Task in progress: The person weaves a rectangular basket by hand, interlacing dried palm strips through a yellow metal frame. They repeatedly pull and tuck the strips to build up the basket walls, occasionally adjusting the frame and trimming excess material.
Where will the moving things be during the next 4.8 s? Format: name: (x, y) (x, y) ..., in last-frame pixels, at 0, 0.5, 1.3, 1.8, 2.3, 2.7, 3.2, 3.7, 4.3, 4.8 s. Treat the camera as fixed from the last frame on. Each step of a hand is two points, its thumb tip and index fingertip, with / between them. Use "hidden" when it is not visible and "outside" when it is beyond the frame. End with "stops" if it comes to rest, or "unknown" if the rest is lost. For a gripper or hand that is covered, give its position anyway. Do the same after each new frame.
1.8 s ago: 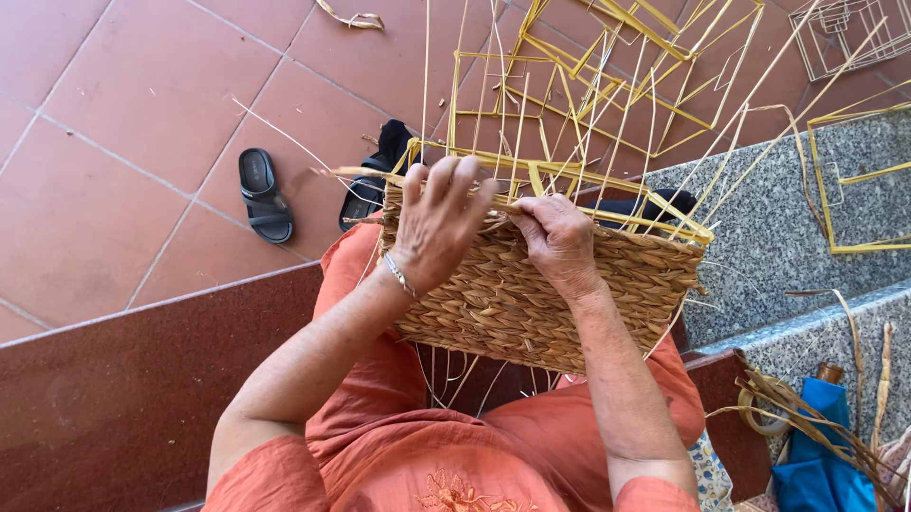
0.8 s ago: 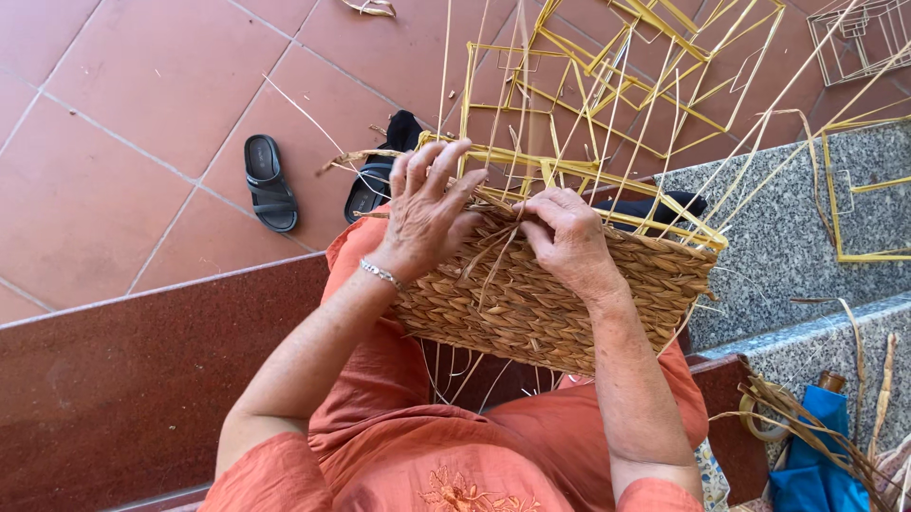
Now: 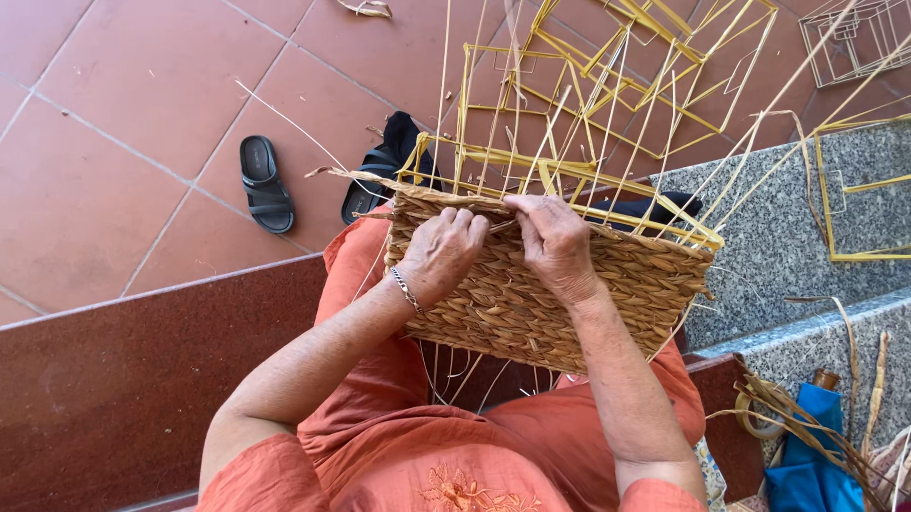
woven basket on yellow frame: (538, 282) (537, 280) (540, 279) (543, 278) (542, 278) (535, 293) (497, 284) (495, 280) (543, 302) (543, 302)
long brown palm strip: hidden hidden hidden hidden hidden hidden (822, 477) (827, 483) (774, 480) (695, 433)
pale tan palm strip: (406, 189) (371, 182) (344, 275) (387, 279) (443, 268) (434, 276) stops
left hand: (469, 244)/(474, 231) (470, 200)/(453, 160) (490, 206)/(487, 192) (478, 218)/(492, 215) (455, 224)/(459, 216) (456, 217)/(450, 203) (394, 222)/(395, 218) (397, 219)/(395, 213) (527, 354)/(545, 331) (458, 315)/(478, 308)
right hand: (518, 215)/(512, 201) (517, 208)/(517, 198) (514, 207)/(519, 197) (507, 205)/(507, 194) (501, 198)/(508, 200) (560, 261)/(573, 255) (757, 428)/(763, 421) (721, 404)/(738, 402) (627, 385)/(639, 393) (483, 336)/(497, 327)

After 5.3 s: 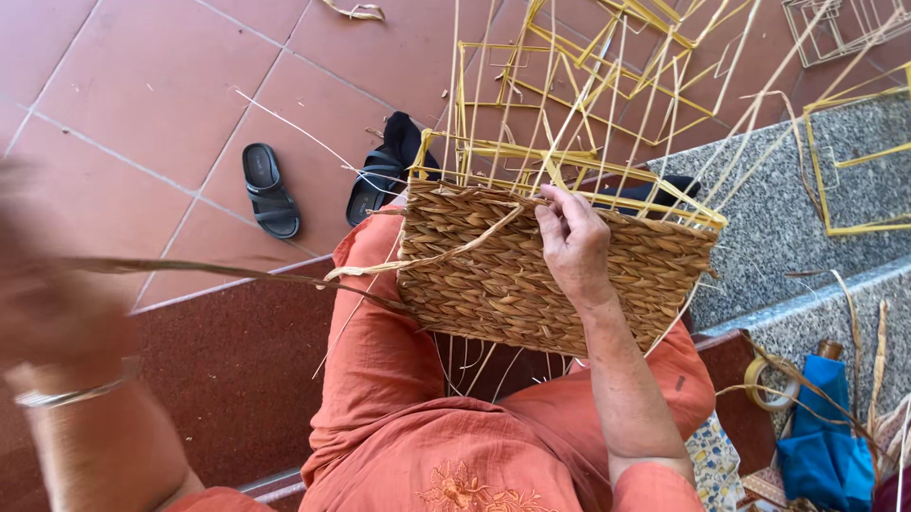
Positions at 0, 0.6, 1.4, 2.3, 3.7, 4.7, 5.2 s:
long brown palm strip: (525, 291) (316, 162) (365, 206) (443, 189) (357, 207) (351, 224) (332, 240)
pale tan palm strip: (424, 260) (377, 270) (383, 271) (325, 211) (420, 101) (384, 185) (393, 200)
right hand: (535, 208)/(541, 190) (519, 219)/(524, 212) (517, 209)/(522, 205) (496, 210)/(494, 190) (508, 192)/(506, 179) (496, 190)/(493, 182) (490, 182)/(495, 180)

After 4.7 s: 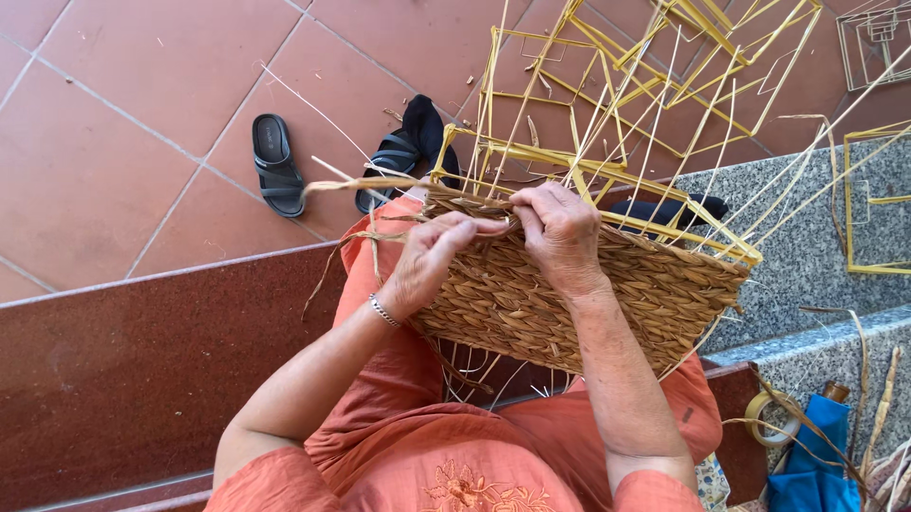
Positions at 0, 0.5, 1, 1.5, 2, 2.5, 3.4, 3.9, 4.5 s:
long brown palm strip: (363, 235) (341, 247) (363, 239) (350, 243) (350, 243) (350, 243) (346, 237) (357, 230) (345, 258)
pale tan palm strip: (399, 182) (407, 199) (415, 216) (406, 195) (406, 195) (406, 195) (377, 214) (387, 212) (361, 210)
short thin palm strip: (463, 375) (464, 376) (464, 376) (447, 300) (452, 280) (441, 274) (493, 196) (407, 186) (431, 180)
left hand: (468, 225)/(493, 221) (446, 215)/(448, 202) (432, 348)/(433, 343) (431, 305)/(432, 285) (364, 261)/(367, 253) (382, 262)/(383, 253) (486, 199)/(484, 189) (511, 209)/(516, 201) (453, 221)/(450, 209)
right hand: (519, 203)/(517, 194) (514, 193)/(520, 192) (519, 200)/(526, 190) (474, 294)/(468, 278) (513, 301)/(510, 288) (519, 305)/(510, 295) (519, 200)/(528, 194) (521, 214)/(527, 209) (519, 205)/(504, 179)

